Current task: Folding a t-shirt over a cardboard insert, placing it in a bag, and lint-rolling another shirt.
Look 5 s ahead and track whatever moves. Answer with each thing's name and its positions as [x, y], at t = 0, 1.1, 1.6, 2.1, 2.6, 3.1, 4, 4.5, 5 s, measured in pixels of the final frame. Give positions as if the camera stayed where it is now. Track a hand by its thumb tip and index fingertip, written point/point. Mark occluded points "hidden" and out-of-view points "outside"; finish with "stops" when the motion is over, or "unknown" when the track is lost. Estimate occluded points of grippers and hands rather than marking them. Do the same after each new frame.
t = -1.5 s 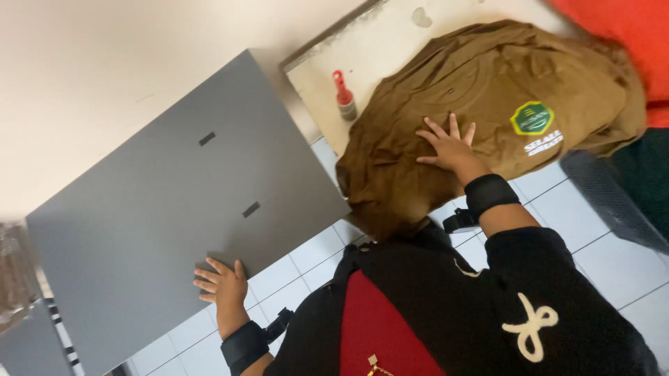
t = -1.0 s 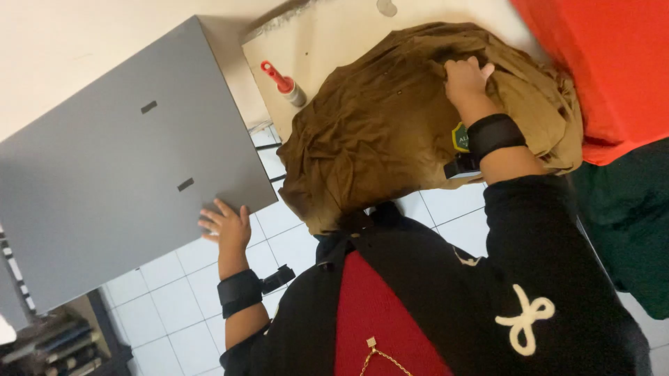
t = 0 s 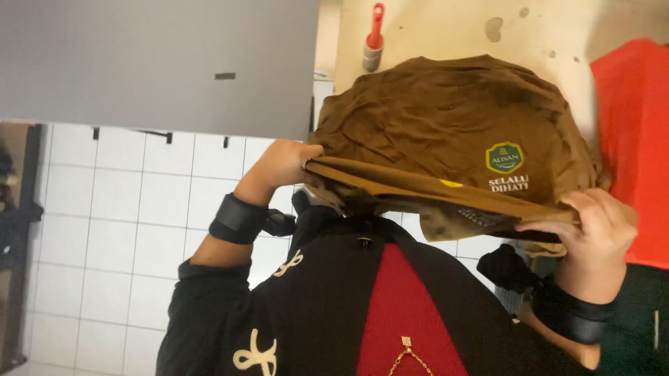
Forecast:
brown long-sleeved t-shirt: [444, 157] [318, 177] [320, 120] [316, 71] [315, 66] [337, 62] [351, 90] stops
lint roller with red handle: [373, 45] [373, 45] [373, 45] [373, 45] [373, 45] [373, 45] [373, 45] [503, 71] [435, 77]
left hand: [321, 179]/[315, 159] [107, 256]/[87, 212] [58, 131]/[13, 89] outside [208, 85]/[222, 61] [124, 33]/[124, 32] [215, 138]/[212, 110] [215, 146]/[211, 116] [217, 157]/[218, 137]

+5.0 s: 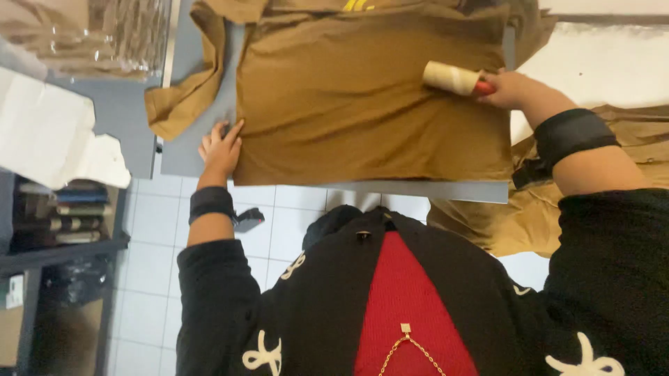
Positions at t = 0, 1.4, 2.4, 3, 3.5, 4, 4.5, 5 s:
lint roller with red handle: [460, 80] [317, 129] [302, 138] [335, 109] [411, 99] [422, 123] [481, 119] [331, 100]
left hand: [239, 140]/[241, 122] [249, 144]/[238, 100] [250, 144]/[240, 101] [248, 142]/[236, 98] [248, 140]/[239, 95] [248, 140]/[242, 92] [255, 137]/[246, 87] [266, 140]/[252, 94]
right hand: [477, 103]/[478, 74] [335, 162]/[344, 153] [334, 164]/[342, 151] [351, 142]/[362, 131] [414, 133]/[429, 129] [428, 159]/[446, 150] [468, 154]/[486, 149] [350, 130]/[360, 123]

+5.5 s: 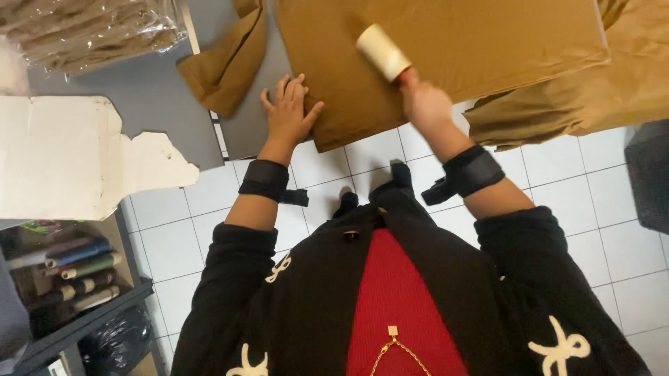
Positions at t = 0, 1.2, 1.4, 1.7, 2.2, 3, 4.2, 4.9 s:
brown long-sleeved t-shirt: [434, 37] [434, 37] [434, 37] [434, 37] [434, 37] [441, 33] [472, 16] [472, 16]
lint roller with red handle: [389, 59] outside [512, 3] [376, 100] [433, 15] [568, 35] [454, 61] [374, 72]
left hand: [322, 108]/[302, 86] [323, 134]/[311, 100] [328, 136]/[318, 112] [340, 122]/[323, 88] [345, 118]/[323, 86] [332, 147]/[333, 136] [357, 108]/[329, 63] [357, 108]/[322, 53]
right hand: [407, 89]/[417, 76] [568, 30]/[592, 14] [513, 43]/[530, 26] [410, 108]/[409, 92] [438, 55]/[451, 40] [563, 74]/[581, 78] [475, 84]/[483, 65] [397, 91]/[408, 84]

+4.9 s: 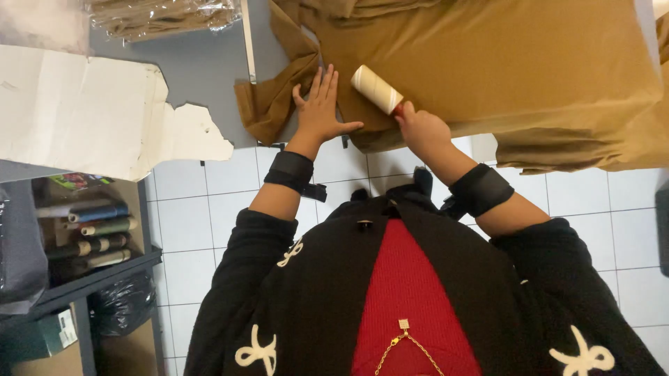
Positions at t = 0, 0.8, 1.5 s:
lint roller with red handle: [383, 94] [444, 62] outside
left hand: [361, 128]/[333, 72] [357, 121]/[333, 60] [329, 85]/[322, 59]
right hand: [403, 115]/[415, 109] [465, 84]/[479, 77] outside

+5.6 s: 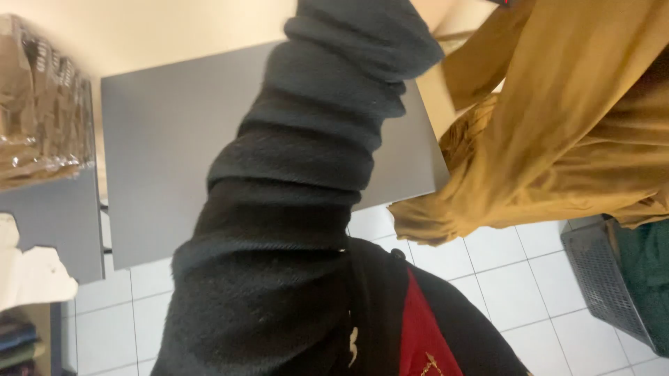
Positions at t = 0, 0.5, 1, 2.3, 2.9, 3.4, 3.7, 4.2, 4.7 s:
brown long-sleeved t-shirt: hidden [523, 112] [388, 124] [313, 133] [324, 137] [335, 120] stops
lint roller with red handle: hidden hidden [284, 201] [404, 13] [437, 10] [455, 50] [368, 101] [300, 139] [267, 161]

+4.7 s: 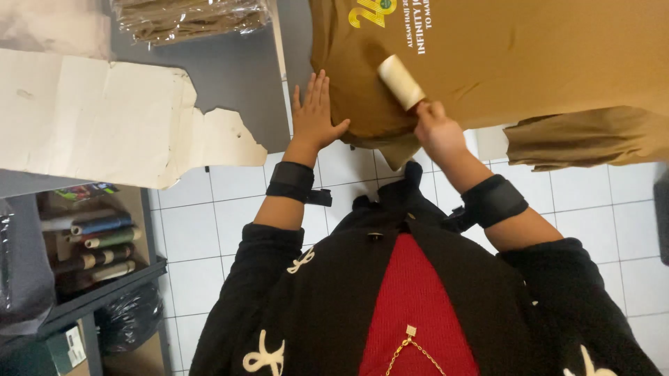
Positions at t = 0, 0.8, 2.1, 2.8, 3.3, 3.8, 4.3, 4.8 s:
lint roller with red handle: [406, 88] [436, 69] [665, 59] [454, 130] [501, 78] [476, 54] [376, 38] [632, 27]
left hand: [347, 123]/[326, 77] [343, 123]/[325, 75] [354, 135]/[344, 91] [347, 139]/[330, 97] [357, 134]/[337, 91] [350, 135]/[327, 94] [345, 138]/[338, 104] [338, 140]/[332, 105]
right hand: [427, 120]/[428, 106] [451, 107]/[453, 93] [639, 100]/[661, 83] [486, 150]/[483, 139] [500, 123]/[507, 104] [459, 95]/[470, 76] [396, 68]/[397, 53] [632, 36]/[624, 51]

